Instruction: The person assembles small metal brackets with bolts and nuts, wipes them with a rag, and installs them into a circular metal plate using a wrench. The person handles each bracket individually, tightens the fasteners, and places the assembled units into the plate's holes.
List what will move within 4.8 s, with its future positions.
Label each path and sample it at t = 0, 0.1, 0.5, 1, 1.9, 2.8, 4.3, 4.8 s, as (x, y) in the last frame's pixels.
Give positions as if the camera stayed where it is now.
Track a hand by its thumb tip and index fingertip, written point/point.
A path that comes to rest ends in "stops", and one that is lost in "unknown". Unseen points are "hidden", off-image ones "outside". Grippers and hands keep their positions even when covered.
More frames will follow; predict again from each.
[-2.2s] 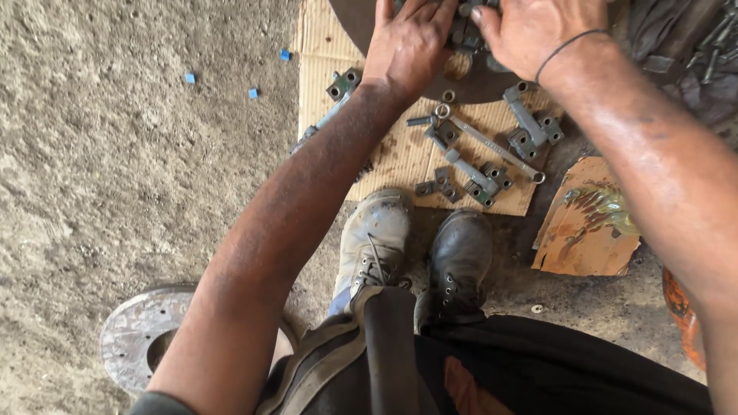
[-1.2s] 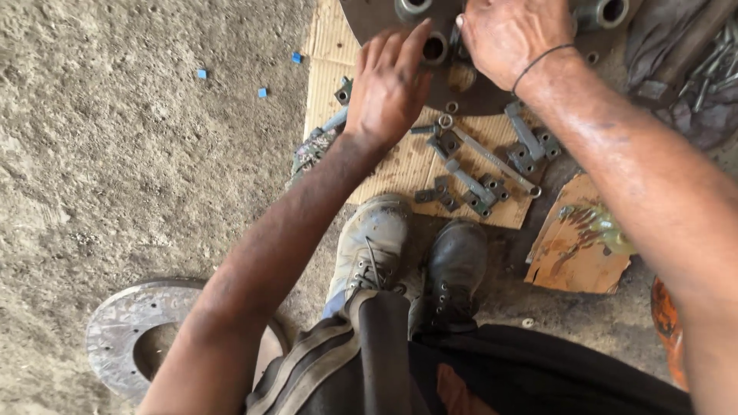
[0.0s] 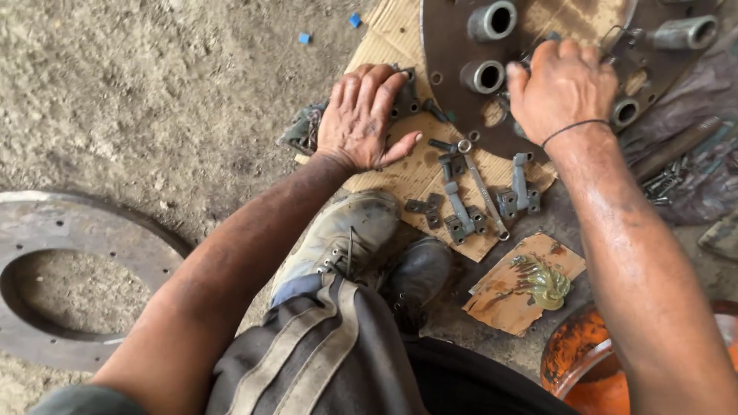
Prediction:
right hand: (509, 54)/(546, 53) (523, 58)/(542, 87) (514, 58)/(536, 72) (520, 56)/(535, 87) (508, 79)/(520, 117) (511, 71)/(533, 81) (528, 91)/(547, 96) (529, 95)/(554, 108)

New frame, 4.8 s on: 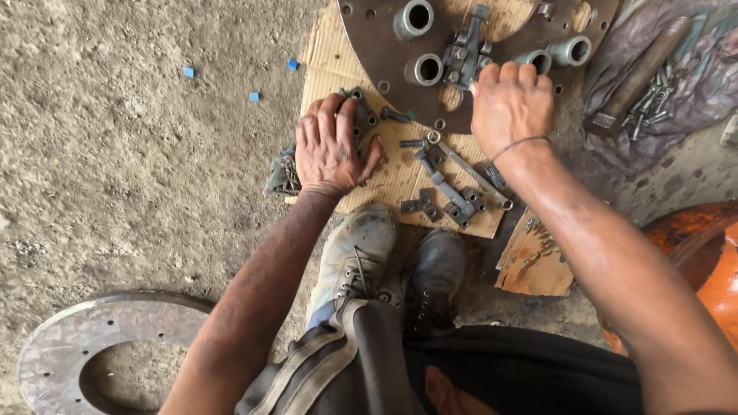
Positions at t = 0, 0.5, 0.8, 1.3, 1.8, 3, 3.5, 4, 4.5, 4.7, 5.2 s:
silver ring wrench: (470, 171) (470, 171) (470, 171) (470, 171) (470, 171) (470, 171) (470, 171) (470, 155) (522, 129) (536, 130) (563, 88)
left hand: (373, 143)/(347, 98) (371, 140)/(347, 97) (370, 140)/(347, 96) (369, 141)/(347, 97) (369, 142)/(346, 97) (368, 141)/(345, 97) (367, 136)/(345, 92) (388, 148)/(367, 106) (468, 71)/(484, 20) (452, 84)/(456, 40) (468, 89)/(447, 21)
right hand: (471, 76)/(500, 78) (470, 83)/(492, 76) (469, 80)/(483, 84) (475, 83)/(483, 87) (465, 84)/(488, 89) (474, 82)/(481, 83) (474, 74)/(485, 84) (463, 156)/(477, 148) (512, 123)/(502, 131) (520, 116)/(515, 134) (527, 82)/(528, 86)

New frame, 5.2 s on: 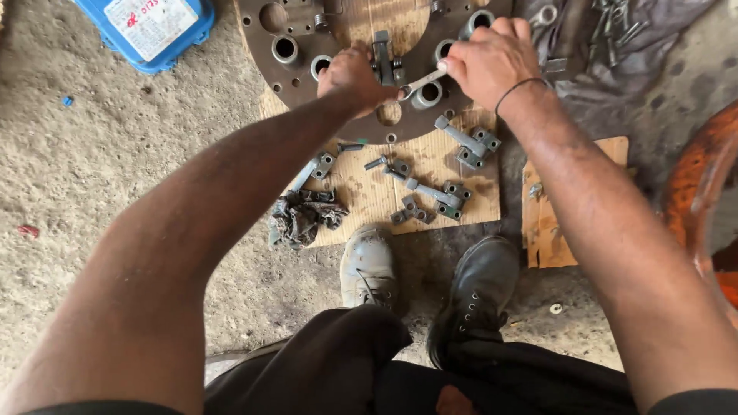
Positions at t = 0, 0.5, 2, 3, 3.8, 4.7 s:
silver ring wrench: (473, 58) (538, 94) (413, 164) (467, 137) (443, 146) (371, 177)
left hand: (398, 99)/(356, 54) (389, 95)/(362, 55) (413, 97)/(365, 89) (403, 98)/(363, 86) (408, 91)/(366, 51) (384, 108)/(362, 104)
right hand: (443, 68)/(455, 69) (550, 90)/(528, 85) (409, 138)/(398, 148) (436, 114)/(450, 122) (431, 126)/(438, 138) (378, 165)/(366, 178)

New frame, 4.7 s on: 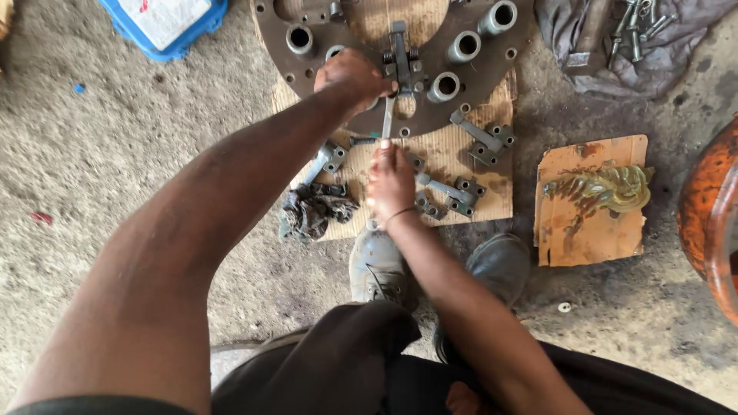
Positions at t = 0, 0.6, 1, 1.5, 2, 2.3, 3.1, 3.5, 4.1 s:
silver ring wrench: (383, 156) (393, 152) (462, 95) (467, 103) (440, 137) (418, 147) (406, 97) (419, 112) (418, 119)
dark circular metal plate with sockets: (392, 14) (392, 14) (392, 14) (392, 14) (392, 14) (392, 14) outside outside outside
left hand: (397, 90)/(375, 87) (396, 93)/(377, 85) (395, 89)/(375, 79) (397, 87)/(379, 81) (395, 82)/(377, 79) (390, 93)/(368, 71) (343, 70)/(331, 70) (373, 60)/(363, 55) (369, 68)/(355, 64)
right hand: (390, 146)/(377, 159) (389, 143)/(383, 147) (441, 92)/(455, 104) (447, 94)/(463, 114) (422, 121)/(421, 138) (414, 124)/(409, 150) (391, 96)/(399, 102) (414, 103)/(414, 120) (395, 115)/(406, 121)

